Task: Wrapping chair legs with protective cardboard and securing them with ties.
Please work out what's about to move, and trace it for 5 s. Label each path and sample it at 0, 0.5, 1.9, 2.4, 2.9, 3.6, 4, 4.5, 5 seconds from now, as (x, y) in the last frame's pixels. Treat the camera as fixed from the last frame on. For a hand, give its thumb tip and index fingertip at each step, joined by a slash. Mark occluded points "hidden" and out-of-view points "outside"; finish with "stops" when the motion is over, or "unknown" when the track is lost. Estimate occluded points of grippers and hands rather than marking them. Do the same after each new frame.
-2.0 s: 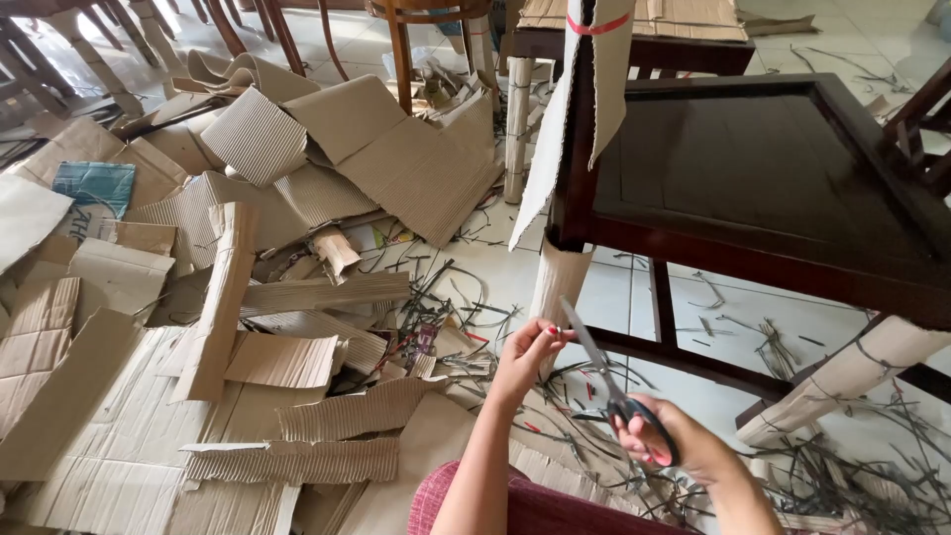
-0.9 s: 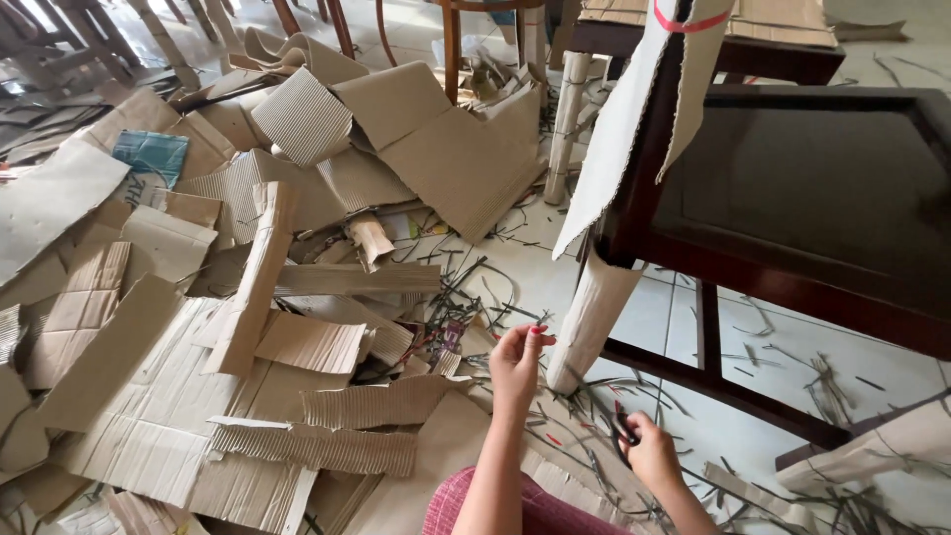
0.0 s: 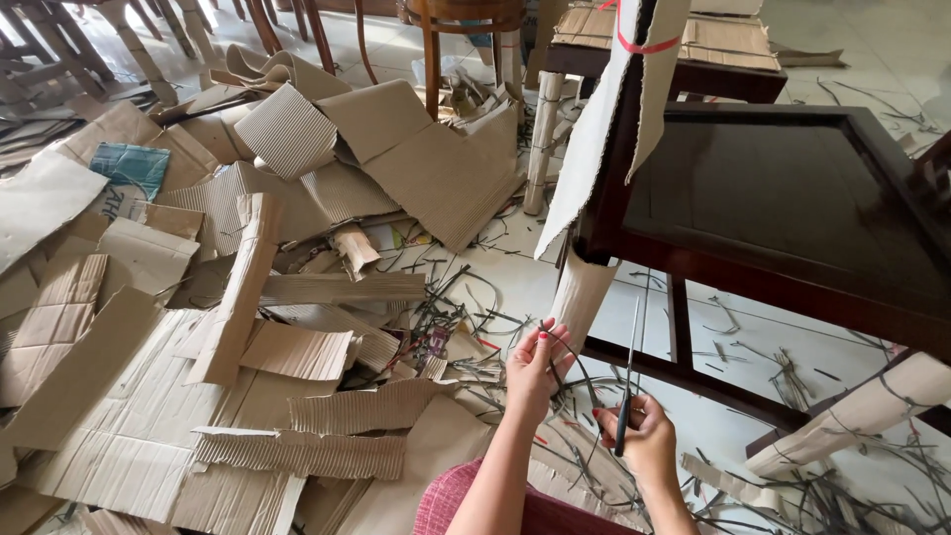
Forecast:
black and red handled scissors: (626, 389) (619, 393) (565, 301) (564, 306) (564, 313) (586, 314) (595, 314) (595, 316) (601, 271)
dark tie strips: (576, 364) (571, 362) (567, 337) (572, 341) (572, 343) (581, 347) stops
left hand: (545, 335)/(551, 321) (548, 333)/(556, 323) (559, 339)/(571, 318) (568, 342)/(576, 321) (569, 341)/(574, 314) (574, 346)/(577, 313) (575, 350)/(569, 309) (579, 356)/(578, 311) (589, 369)/(605, 375)
right hand: (599, 416)/(618, 411) (591, 415)/(606, 412) (583, 329)/(585, 312) (584, 335)/(584, 318) (579, 345)/(577, 327) (572, 353)/(590, 333) (587, 355)/(602, 333) (583, 352)/(600, 331) (594, 294)/(616, 282)

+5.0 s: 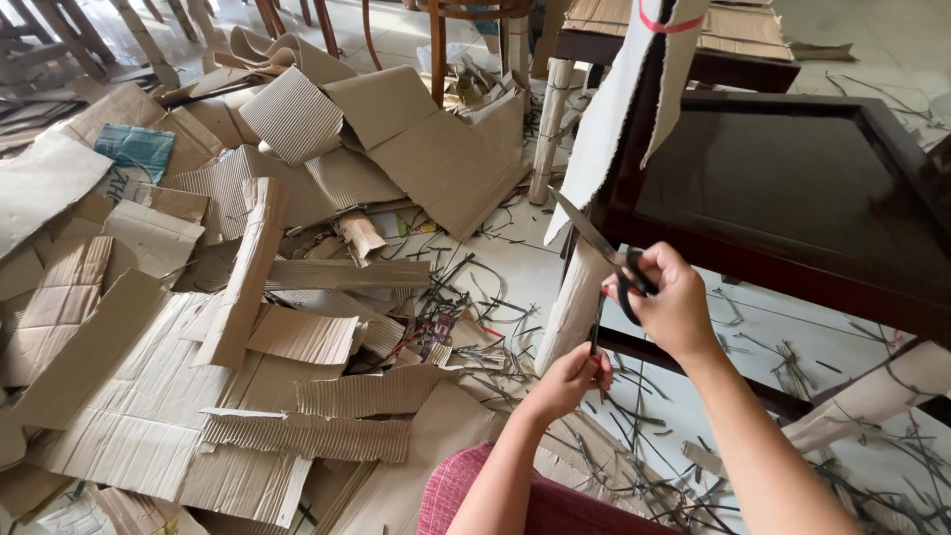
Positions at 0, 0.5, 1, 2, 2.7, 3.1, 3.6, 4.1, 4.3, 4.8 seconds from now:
black and red handled scissors: (612, 259) (609, 299) (602, 452) (577, 393) (579, 396) (578, 399) (606, 407) (621, 412) (625, 415) (617, 414)
dark tie strips: (596, 333) (562, 353) (527, 330) (520, 328) (522, 326) (521, 328) (556, 327) (561, 332) stops
left hand: (596, 357)/(611, 364) (540, 335)/(550, 335) (494, 311)/(500, 313) (499, 313)/(505, 315) (502, 312)/(505, 313) (506, 311)/(510, 314) (573, 354)/(589, 311) (575, 351)/(573, 362) (570, 361)/(576, 366) (567, 362)/(574, 368)
right hand: (604, 281)/(626, 270) (608, 328)/(621, 310) (638, 442)/(591, 501) (603, 390)/(563, 426) (603, 396)/(563, 433) (602, 398)/(566, 434) (647, 409)/(610, 453) (650, 421)/(619, 457) (662, 423)/(633, 463) (647, 428)/(617, 460)

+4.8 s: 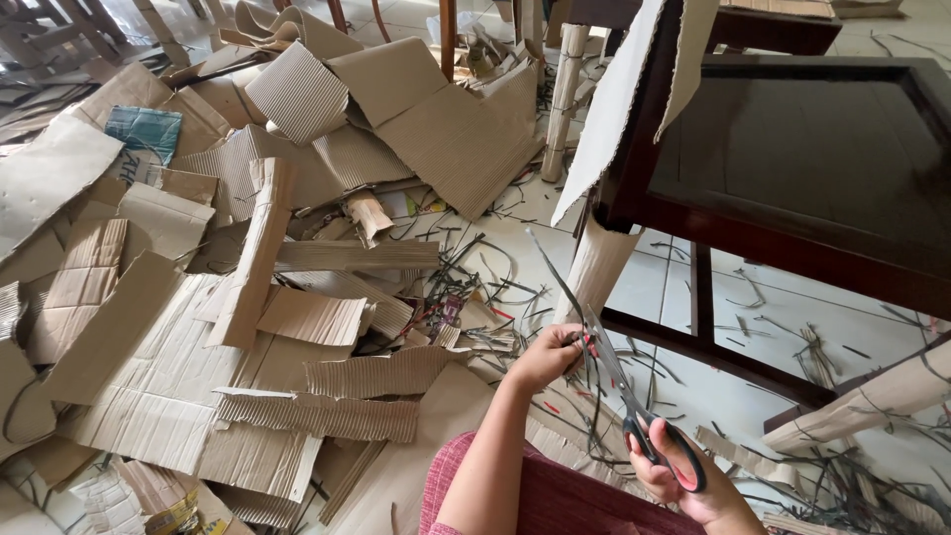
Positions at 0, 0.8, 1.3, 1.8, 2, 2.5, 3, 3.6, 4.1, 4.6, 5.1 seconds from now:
black and red handled scissors: (632, 404) (626, 413) (626, 364) (574, 316) (581, 292) (534, 225) (596, 361) (593, 439) (584, 447) (595, 457) (595, 457)
dark tie strips: (580, 321) (579, 333) (550, 326) (536, 316) (539, 320) (560, 318) (521, 311) (496, 316) (516, 319) (545, 328) (579, 319)
left hand: (580, 350)/(587, 355) (577, 347)/(587, 346) (549, 312)/(562, 325) (547, 306)/(562, 305) (544, 297)/(567, 294) (561, 308)/(580, 324) (497, 287)/(509, 294) (461, 296)/(469, 293) (512, 296)/(516, 294) (557, 312)/(559, 306) (580, 342)/(580, 332)
right hand: (663, 419)/(630, 450) (641, 423)/(631, 454) (634, 380)/(626, 407) (571, 349)/(570, 349) (558, 321)/(569, 320) (550, 260)/(550, 253) (595, 379)/(597, 372) (598, 455)/(601, 472) (599, 440)/(611, 454) (547, 303)/(549, 298) (586, 266)/(587, 267)

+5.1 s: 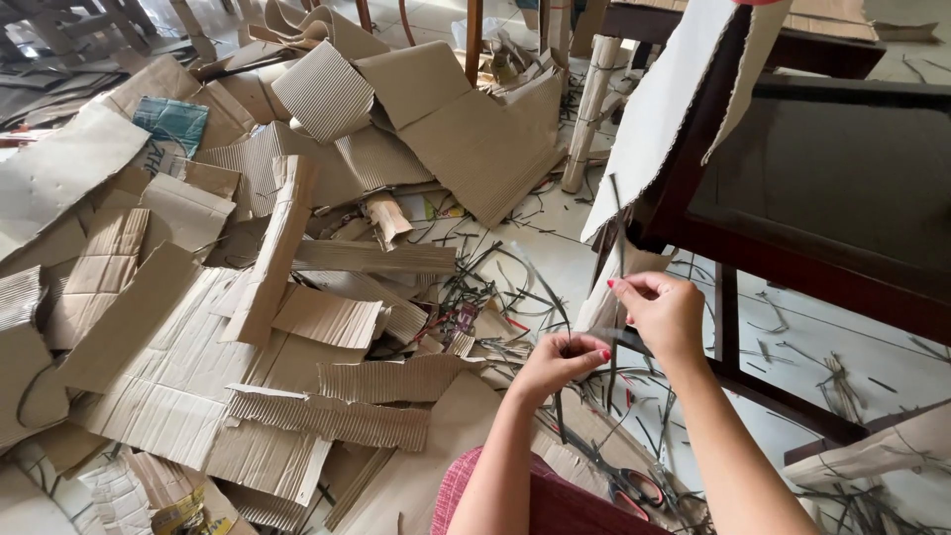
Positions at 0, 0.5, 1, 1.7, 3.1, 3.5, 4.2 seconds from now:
black and red handled scissors: (615, 477) (615, 477) (615, 477) (615, 477) (618, 474) (695, 461) (662, 413)
dark tie strips: (606, 336) (564, 332) (542, 345) (545, 335) (562, 332) (576, 326) (574, 341)
left hand: (606, 359)/(607, 349) (560, 329)/(560, 335) (503, 304)/(511, 306) (525, 300)/(524, 290) (573, 315)/(575, 305) (595, 317)/(594, 306) (613, 339)/(614, 326)
right hand: (617, 282)/(618, 283) (628, 305)/(631, 310) (574, 371)/(567, 370) (602, 402)/(592, 396) (639, 503)/(649, 493) (727, 467)/(711, 484) (695, 431)/(658, 452)

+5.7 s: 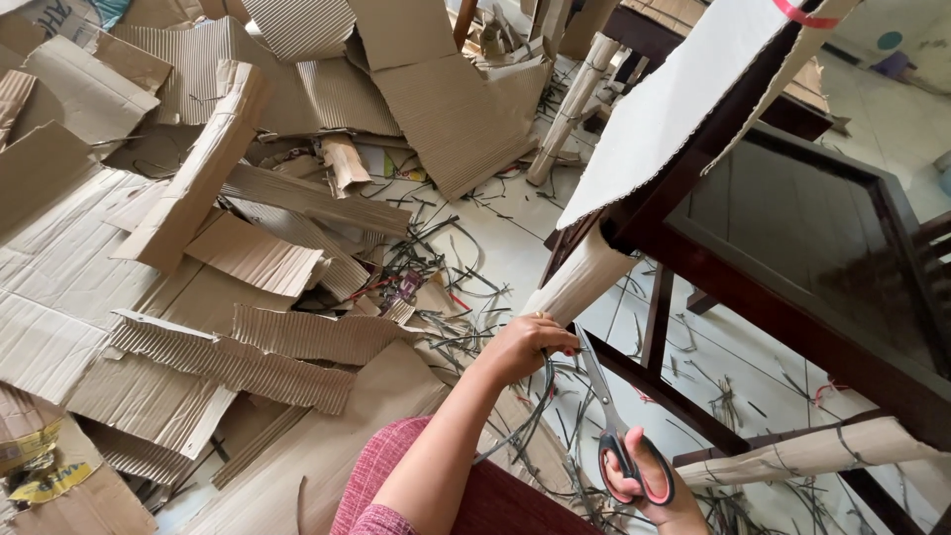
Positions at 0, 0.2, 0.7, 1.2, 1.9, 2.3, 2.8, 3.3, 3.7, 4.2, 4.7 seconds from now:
black and red handled scissors: (614, 422) (606, 419) (620, 422) (604, 409) (622, 411) (554, 468) (547, 458) stops
dark tie strips: (550, 369) (552, 370) (554, 373) (550, 370) (550, 359) (561, 336) (550, 335) (558, 336) (561, 339) (565, 337) (512, 320)
left hand: (564, 345)/(581, 344) (563, 345)/(583, 344) (572, 350)/(593, 350) (579, 353)/(591, 344) (576, 342)/(590, 343) (571, 329)/(579, 315) (576, 336)/(580, 322) (574, 340)/(577, 321) (589, 340)/(590, 326) (588, 325)/(591, 319) (539, 302)/(545, 300)
right hand: (644, 427)/(614, 467) (641, 432)/(597, 465) (654, 432)/(616, 464) (632, 428)/(594, 458) (628, 427)/(612, 452) (550, 491)/(565, 480) (575, 424)/(560, 418) (581, 336)/(585, 331) (588, 341)/(590, 338) (603, 333)/(602, 330) (648, 350)/(649, 344)

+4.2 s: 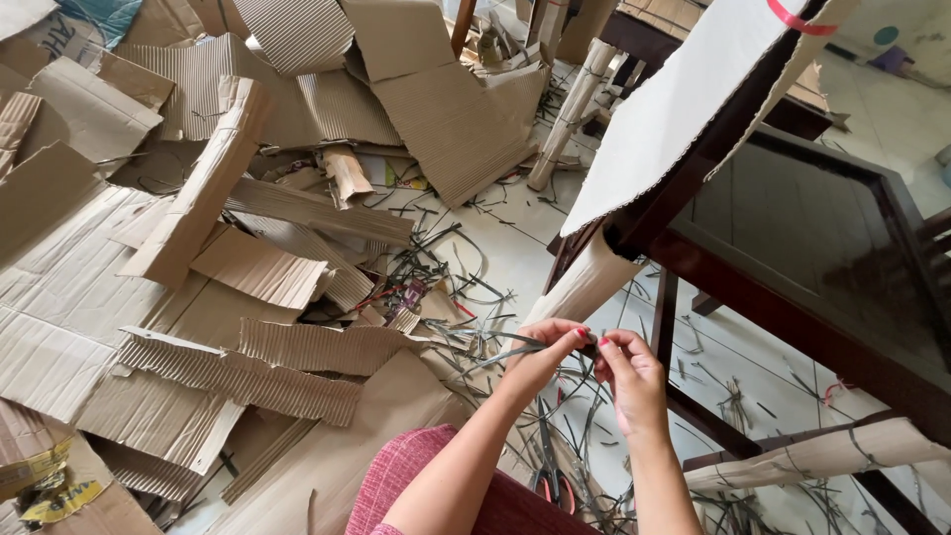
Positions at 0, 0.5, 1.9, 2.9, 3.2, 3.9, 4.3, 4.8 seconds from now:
dark tie strips: (565, 345) (512, 329) (572, 331) (524, 304) (533, 304) (583, 348) (597, 375) (611, 379)
left hand: (588, 332)/(590, 326) (538, 310)/(544, 307) (573, 333)/(582, 333) (528, 304)/(538, 299) (539, 309)/(548, 307) (597, 359)/(604, 382) (604, 393)/(599, 400) (606, 381)/(608, 373)
right hand: (603, 340)/(602, 337) (648, 356)/(649, 351) (604, 403)/(602, 402) (647, 408)/(646, 403) (631, 389)/(617, 384) (615, 378)/(617, 363) (595, 419)/(602, 415) (616, 393)/(613, 393)

